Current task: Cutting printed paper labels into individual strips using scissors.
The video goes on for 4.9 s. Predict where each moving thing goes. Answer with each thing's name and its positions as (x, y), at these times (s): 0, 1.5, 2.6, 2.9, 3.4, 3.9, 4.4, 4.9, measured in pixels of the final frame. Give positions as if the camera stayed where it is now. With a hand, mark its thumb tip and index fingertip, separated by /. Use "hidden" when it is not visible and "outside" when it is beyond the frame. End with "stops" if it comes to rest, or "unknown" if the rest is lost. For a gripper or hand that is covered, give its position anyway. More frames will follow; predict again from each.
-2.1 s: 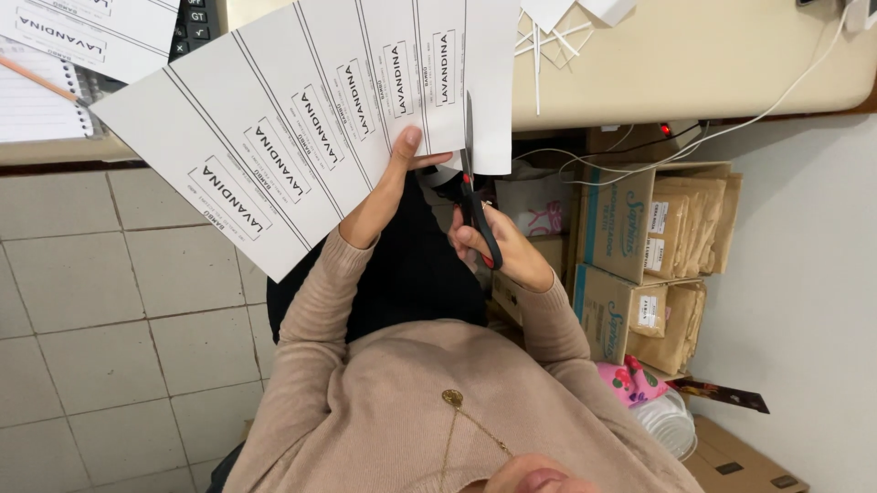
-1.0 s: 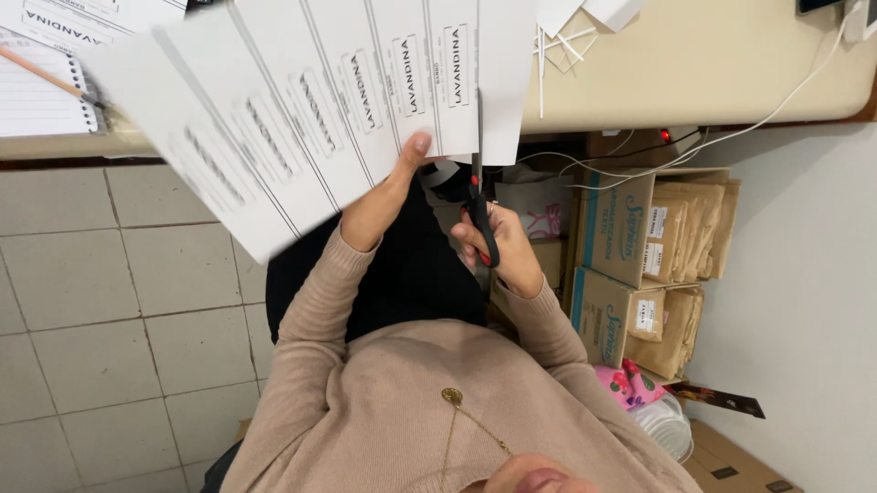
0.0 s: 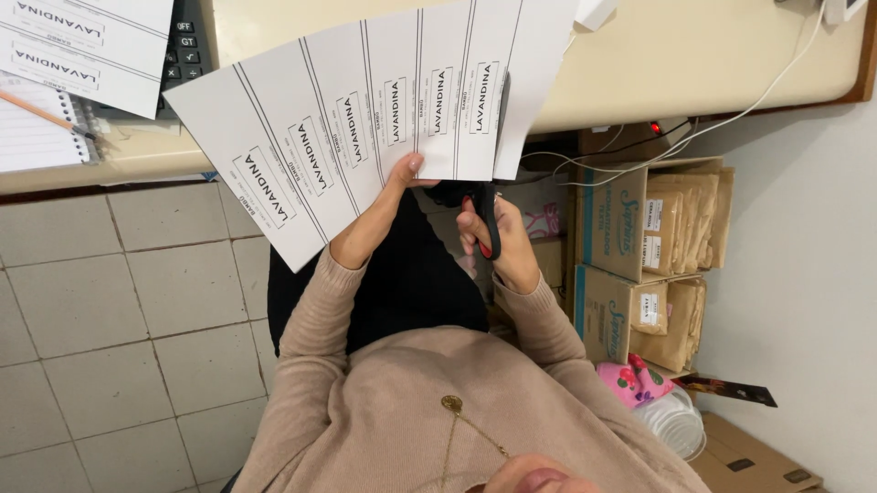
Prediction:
printed label sheet: (363, 123) (379, 132) (374, 103) (370, 101) (363, 101) (255, 55) (254, 45) (254, 45)
black and red scissors: (491, 175) (506, 173) (496, 128) (490, 123) (488, 121) (481, 110) (482, 103) (665, 63)
long blank paper strip: hidden hidden hidden hidden hidden (451, 70) (434, 66) (471, 95)
left hand: (362, 165)/(366, 145) (331, 199)/(340, 179) (423, 150)/(430, 132) (417, 142)/(420, 125) (414, 144)/(413, 123) (334, 74)/(359, 72) (446, 181)/(438, 182) (449, 172)/(442, 173)
right hand: (461, 215)/(469, 220) (470, 201)/(470, 206) (465, 158)/(467, 163) (463, 157)/(464, 161) (462, 155)/(463, 160) (456, 148)/(457, 157) (453, 144)/(455, 156) (652, 108)/(669, 98)

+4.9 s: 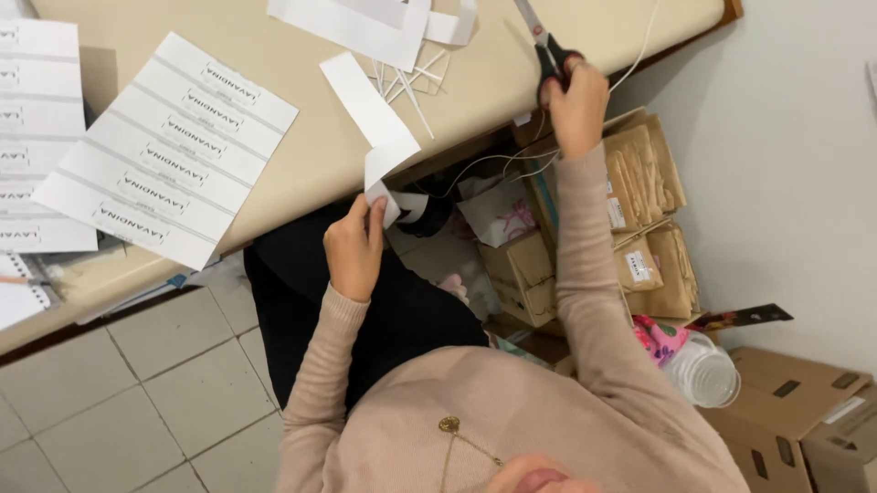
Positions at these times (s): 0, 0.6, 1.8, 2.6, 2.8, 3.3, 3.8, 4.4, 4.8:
black and red scissors: (541, 38) (559, 27) stops
long blank paper strip: (380, 126) (296, 174) (406, 186) hidden hidden hidden hidden hidden hidden
bunch of white paper scraps: (391, 30) (391, 30) (391, 30) (393, 6) (383, 39) (388, 90) (400, 124) (522, 118) (366, 249)
left hand: (381, 200)/(377, 202) (334, 192)/(318, 201) (448, 248)/(440, 233) outside (365, 23)/outside (386, 108)/(389, 109) (311, 127)/(337, 113) (356, 226)/(372, 173) (320, 332)/(292, 201)
right hand: (552, 80)/(563, 66) (473, 124)/(476, 107) (481, 214)/(428, 196) (466, 40)/outside (381, 91)/(382, 24) (374, 115)/(372, 63) (409, 123)/(406, 107) (545, 95)/(527, 108) (340, 239)/(355, 242)

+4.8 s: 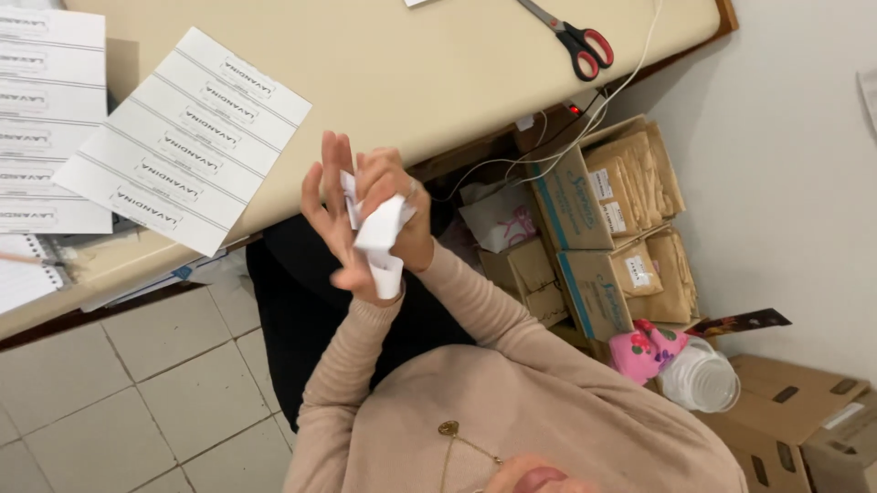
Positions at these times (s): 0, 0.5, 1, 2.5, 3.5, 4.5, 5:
printed label sheet: (186, 140) (186, 140) (186, 140) (186, 140) (186, 140) (260, 169) (269, 159)
black and red scissors: (565, 30) (565, 30) (565, 30) (565, 30) (565, 30) (575, 14) (570, 13)
bunch of white paper scraps: (380, 226) (329, 235) (264, 319) outside hidden hidden hidden
left hand: (341, 286)/(315, 166) (316, 224)/(340, 214) (196, 315)/(235, 335) unknown
right hand: (357, 210)/(370, 216) (332, 245)/(358, 181) (372, 196)/(361, 172) (610, 223)/(595, 209) (456, 245)/(447, 235) (578, 54)/(593, 42) (569, 54)/(586, 42)

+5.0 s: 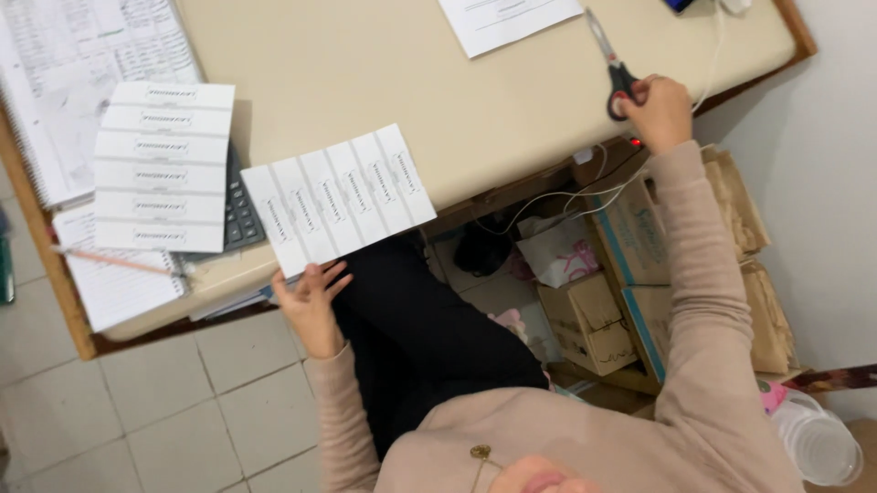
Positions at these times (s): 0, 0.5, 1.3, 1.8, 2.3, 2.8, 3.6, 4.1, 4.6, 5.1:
printed label sheet: (338, 197) (349, 200) (408, 229) (386, 214) (367, 210) (386, 223) (371, 230) stops
black and red scissors: (615, 68) (616, 82) (499, 222) (470, 230) (474, 283) (451, 278) (441, 279) stops
left hand: (312, 268)/(290, 263) (331, 251)/(359, 272) (380, 289)/(393, 290) (394, 259)/(390, 250) (391, 243)/(386, 230) (402, 251)/(402, 242) (423, 256)/(420, 247) stops
right hand: (616, 104)/(633, 92) (613, 114)/(631, 111) (471, 265)/(479, 246) (453, 258)/(469, 241) (469, 325)/(475, 305) (458, 326)/(453, 303) (452, 327)/(450, 305) (452, 329)/(450, 307) (449, 321)/(449, 309) (446, 320)/(451, 312)

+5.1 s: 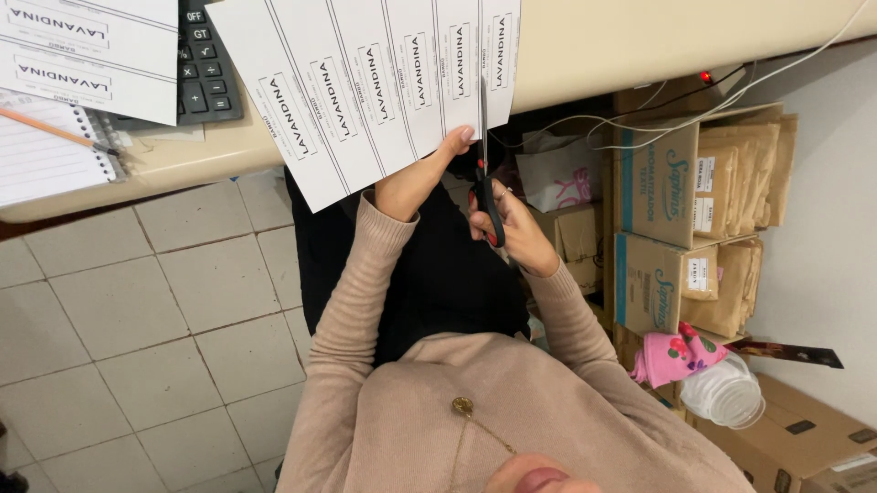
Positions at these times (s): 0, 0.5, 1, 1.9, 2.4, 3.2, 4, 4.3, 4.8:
printed label sheet: (377, 82) (388, 75) (415, 75) (402, 78) (415, 88) (411, 96) (410, 99) stops
black and red scissors: (484, 162) (493, 157) (503, 150) (494, 152) (505, 149) stops
left hand: (465, 131)/(461, 121) (445, 117)/(429, 93) (453, 124)/(437, 99) (453, 128)/(432, 93) (456, 140)/(441, 120) (451, 150)/(437, 127) stops
right hand: (470, 215)/(474, 207) (477, 209)/(480, 202) (482, 198)/(481, 187) (475, 201)/(476, 193) (489, 194)/(479, 174) (495, 196)/(479, 158) (486, 190)/(477, 168) (484, 190)/(476, 170) (482, 190)/(477, 182)

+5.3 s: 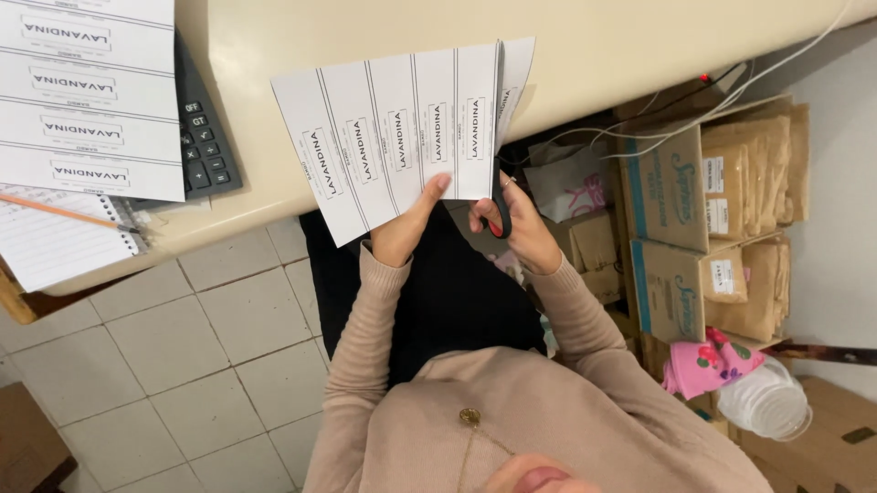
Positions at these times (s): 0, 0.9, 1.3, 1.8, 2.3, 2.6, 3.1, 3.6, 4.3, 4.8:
printed label sheet: (392, 137) (329, 150) (332, 148) (361, 161) (374, 162) (360, 153) (363, 138) (354, 159) (367, 159) (371, 160)
black and red scissors: (496, 151) (499, 89) (489, 43) (551, 115) (519, 170) (516, 180) (489, 203) (475, 211) (483, 202) (481, 201)
single printed label strip: hidden (507, 27) outside (521, 26) stops
left hand: (442, 180)/(429, 159) (402, 169)/(367, 142) (400, 164)/(372, 138) (422, 183)/(397, 150) (425, 183)/(402, 154) (424, 176)/(402, 150) (415, 169)/(413, 145) (408, 179)/(413, 157) (421, 180)/(413, 166) (421, 181)/(414, 166)
right hand: (479, 199)/(469, 174) (493, 140)/(493, 145) (512, 68)/(493, 101) (563, 163)/(529, 175) (521, 225)/(503, 222) (517, 233)/(500, 228) (488, 263)/(474, 236) (485, 265)/(477, 251) (492, 254)/(480, 244) (490, 253)/(478, 245)

